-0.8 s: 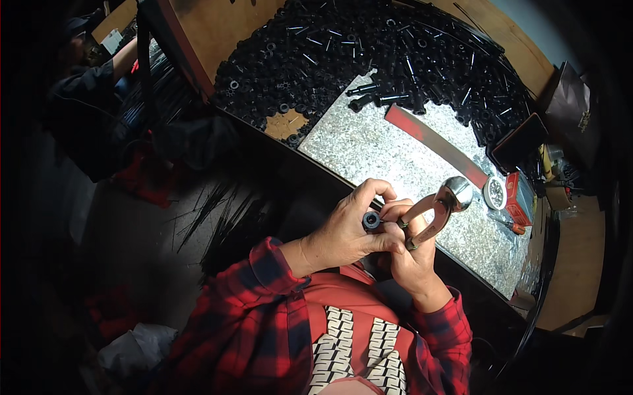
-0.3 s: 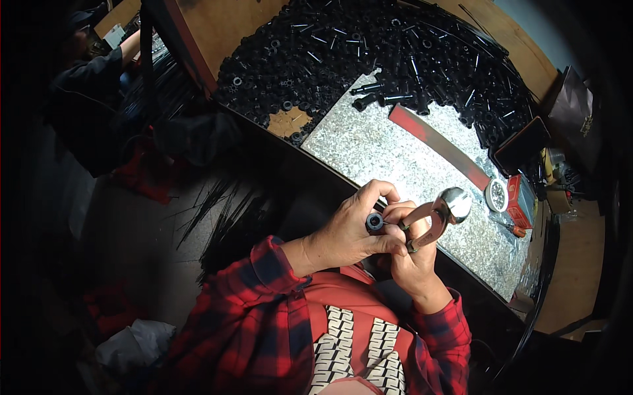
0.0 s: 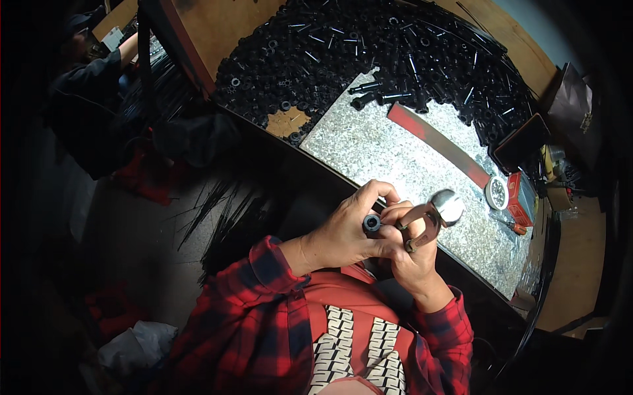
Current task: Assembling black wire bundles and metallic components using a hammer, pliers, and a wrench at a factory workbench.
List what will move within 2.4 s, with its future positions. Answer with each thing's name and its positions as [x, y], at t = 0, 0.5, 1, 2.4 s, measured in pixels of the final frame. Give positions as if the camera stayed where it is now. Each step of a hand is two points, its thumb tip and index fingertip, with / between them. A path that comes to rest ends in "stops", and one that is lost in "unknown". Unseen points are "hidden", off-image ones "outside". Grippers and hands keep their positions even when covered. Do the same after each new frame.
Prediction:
steel pincer pliers: [430, 219] [393, 233] [390, 238] [392, 241]
black wire bundle with tubular plastic hub: [372, 224] [330, 210] [342, 219] [353, 223]
left hand: [401, 262]/[394, 196] [361, 259]/[370, 199] [377, 271]/[385, 219] [390, 265]/[389, 215]
right hand: [383, 234]/[385, 225] [413, 260]/[414, 211] [418, 252]/[410, 220] [425, 263]/[416, 225]

